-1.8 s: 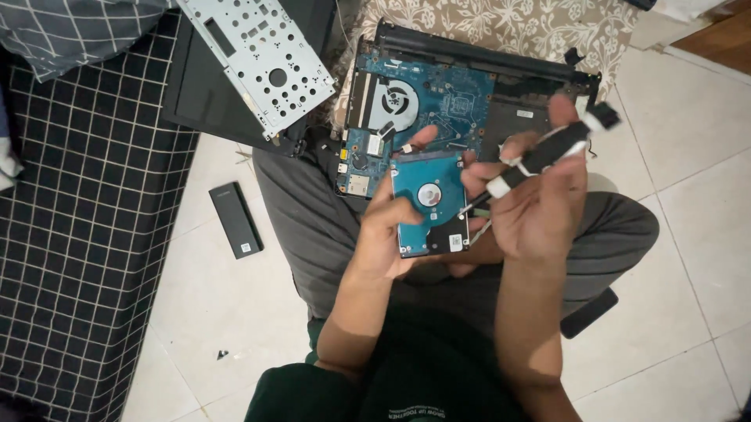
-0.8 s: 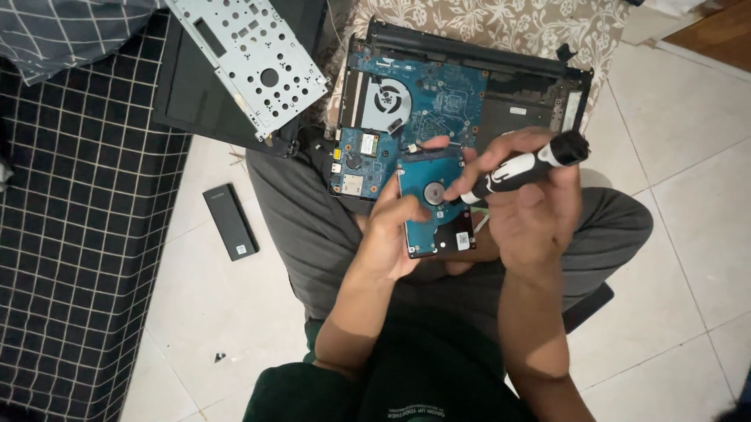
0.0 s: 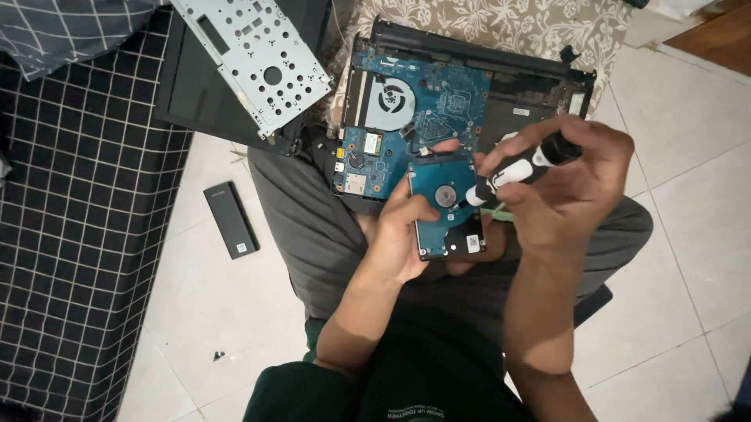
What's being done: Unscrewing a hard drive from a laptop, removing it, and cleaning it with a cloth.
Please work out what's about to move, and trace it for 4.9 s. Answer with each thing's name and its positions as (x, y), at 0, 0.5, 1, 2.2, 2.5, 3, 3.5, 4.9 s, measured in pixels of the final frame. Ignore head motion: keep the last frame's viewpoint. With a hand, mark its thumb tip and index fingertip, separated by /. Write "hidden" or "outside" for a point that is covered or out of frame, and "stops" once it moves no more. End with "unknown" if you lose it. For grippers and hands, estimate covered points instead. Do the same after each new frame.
black and white screwdriver: (513, 173) (514, 167) (515, 170) (511, 173) (511, 178) (513, 179) (525, 181) (536, 166)
left hand: (440, 212)/(455, 143) (438, 211)/(450, 141) (440, 212)/(454, 144) (445, 211)/(458, 145) (446, 211)/(458, 147) (444, 212)/(457, 145) (449, 216)/(463, 150) (455, 204)/(455, 140)
right hand: (492, 188)/(566, 130) (496, 183)/(574, 128) (511, 181)/(574, 122) (518, 175)/(557, 138) (514, 180)/(560, 145) (539, 181)/(563, 151) (507, 197)/(596, 158) (555, 165)/(607, 130)

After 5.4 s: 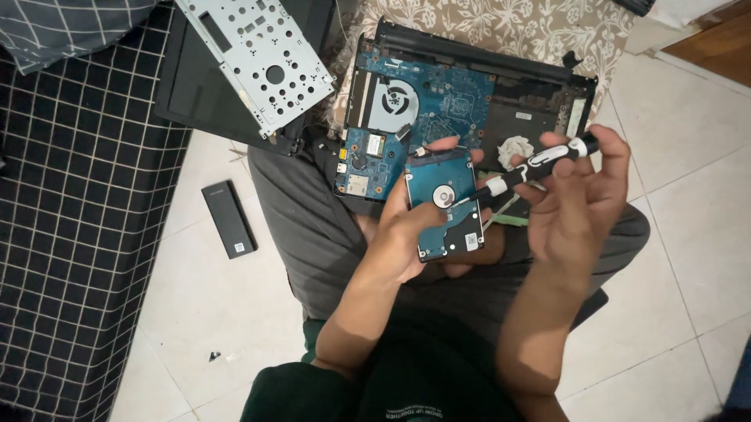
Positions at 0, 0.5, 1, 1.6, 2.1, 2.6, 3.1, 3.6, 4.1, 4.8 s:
blue and silver hard drive: (445, 205) (430, 196) (431, 202) (426, 193) (435, 192) (426, 186) (426, 186) (424, 183) (424, 182) (424, 195)
black and white screwdriver: (532, 169) (556, 176) (553, 179) (483, 209) (510, 224) (557, 158) (548, 151) hidden hidden (527, 206)
left hand: (455, 205)/(456, 144) (466, 197)/(443, 157) (463, 190)/(454, 175) (460, 180)/(449, 161) (462, 187)/(458, 161) (452, 181)/(449, 156) (451, 182)/(449, 155) (446, 176)/(444, 152) (445, 175)/(444, 151) (386, 159)/(438, 136)
right hand: (563, 162)/(593, 133) (601, 172)/(628, 157) (597, 182)/(629, 161) (490, 233)/(512, 183) (524, 195)/(516, 151) (550, 161)/(550, 142) (543, 156)/(541, 138) (546, 160)/(539, 134) (546, 168)/(538, 136) (526, 205)/(516, 166)

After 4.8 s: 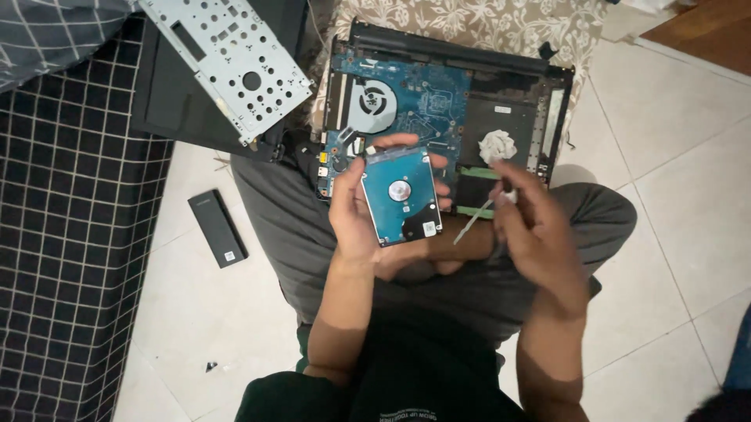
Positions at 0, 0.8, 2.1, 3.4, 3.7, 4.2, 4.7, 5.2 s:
blue and silver hard drive: (401, 197) (390, 205) (402, 154) (419, 176) (418, 176) (406, 168) (405, 177) (411, 173)
black and white screwdriver: (507, 202) (445, 233) (506, 206) (523, 245) (518, 244) (527, 232) (522, 226) (535, 228)
left hand: (359, 164)/(412, 137) (343, 178)/(410, 149) (394, 166)/(394, 133) (445, 196)/(443, 178) (437, 196)/(440, 181) (441, 191)/(432, 174) (449, 201)/(439, 188) (456, 201)/(438, 185)
right hand: (506, 201)/(494, 163) (430, 227)/(423, 224) (511, 238)/(509, 166) (485, 224)/(508, 219) (484, 218)/(502, 216) (504, 215)/(514, 216) (501, 215)/(508, 214) (501, 202)/(508, 199)

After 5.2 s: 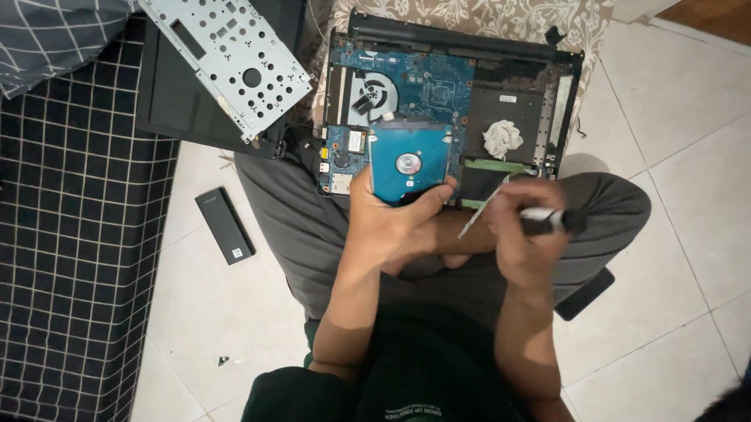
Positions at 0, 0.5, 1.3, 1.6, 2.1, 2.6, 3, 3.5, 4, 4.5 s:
blue and silver hard drive: (410, 165) (426, 169) (395, 140) (353, 137) (300, 123) (313, 113) (307, 134) stops
black and white screwdriver: (540, 219) (486, 240) (540, 190) (535, 188) (529, 163) (510, 169) (499, 175) stops
left hand: (456, 193)/(437, 177) (443, 208)/(437, 176) (430, 165)/(416, 147) (382, 147)/(373, 133) (320, 135)/(314, 119) (333, 120)/(328, 113) (331, 140)/(320, 130) (334, 134)/(324, 127) stops
right hand: (505, 193)/(512, 190) (469, 233)/(464, 200) (506, 171)/(508, 167) (507, 170)/(504, 169) (516, 162)/(527, 145) (487, 172)/(508, 140) (433, 209)/(440, 186) (425, 209)/(403, 190) (413, 206)/(400, 185) (422, 164)/(423, 143)

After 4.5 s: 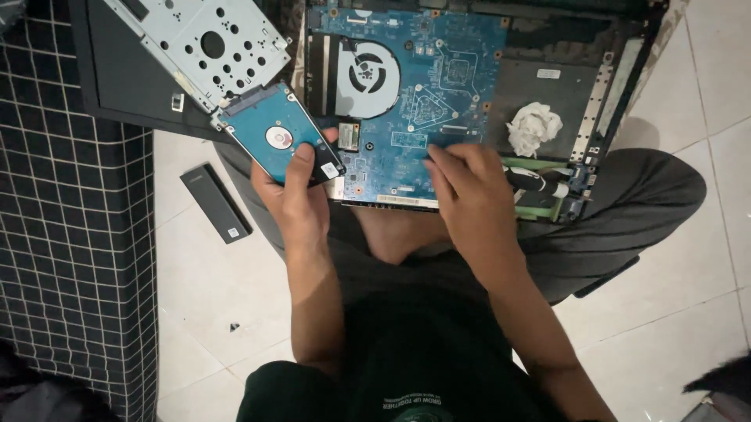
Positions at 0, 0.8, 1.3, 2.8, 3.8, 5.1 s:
blue and silver hard drive: (282, 141) (287, 143) (319, 134) (428, 220) (358, 190) (423, 259)
crumpled white tissue: (533, 129) (533, 129) (533, 129) (412, 216) (369, 241) (430, 234)
left hand: (312, 145)/(299, 132) (318, 148)/(304, 139) (325, 142)/(337, 131) (366, 228)/(423, 187) (315, 200)/(355, 171) (361, 213)/(494, 192)
right hand: (429, 171)/(431, 145) (566, 127)/(559, 134) (593, 97)/(582, 100) (403, 259)/(406, 260) (390, 252)/(375, 253) (425, 262)/(408, 270)

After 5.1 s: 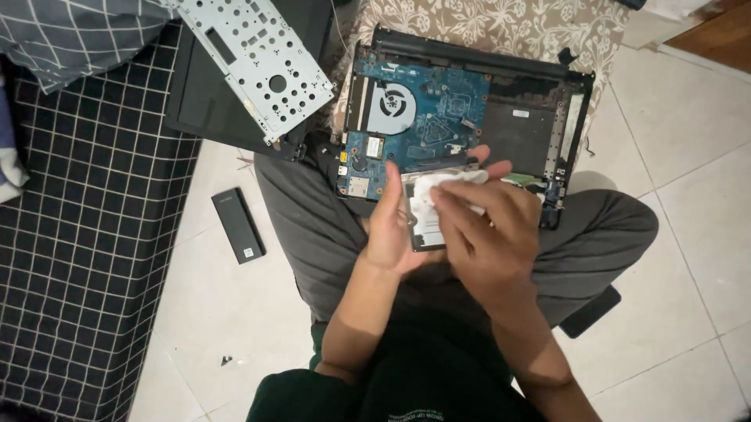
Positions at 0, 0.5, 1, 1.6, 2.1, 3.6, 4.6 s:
blue and silver hard drive: (437, 205) (431, 205) (413, 192) (433, 205) (432, 201) (435, 238) (434, 230)
crumpled white tissue: (441, 188) (450, 207) (403, 223) (414, 220) (474, 184) (484, 288) (483, 250)
left hand: (393, 165)/(486, 154) (378, 175)/(461, 148) (361, 165)/(442, 136) (380, 167)/(473, 155) (384, 160)/(466, 148) (454, 301)/(455, 195) (397, 216)/(411, 219)
right hand: (440, 194)/(429, 194) (452, 215)/(441, 208) (419, 228)/(402, 224) (412, 232)/(407, 224) (468, 204)/(464, 200) (453, 290)/(459, 247) (465, 211)/(471, 223)

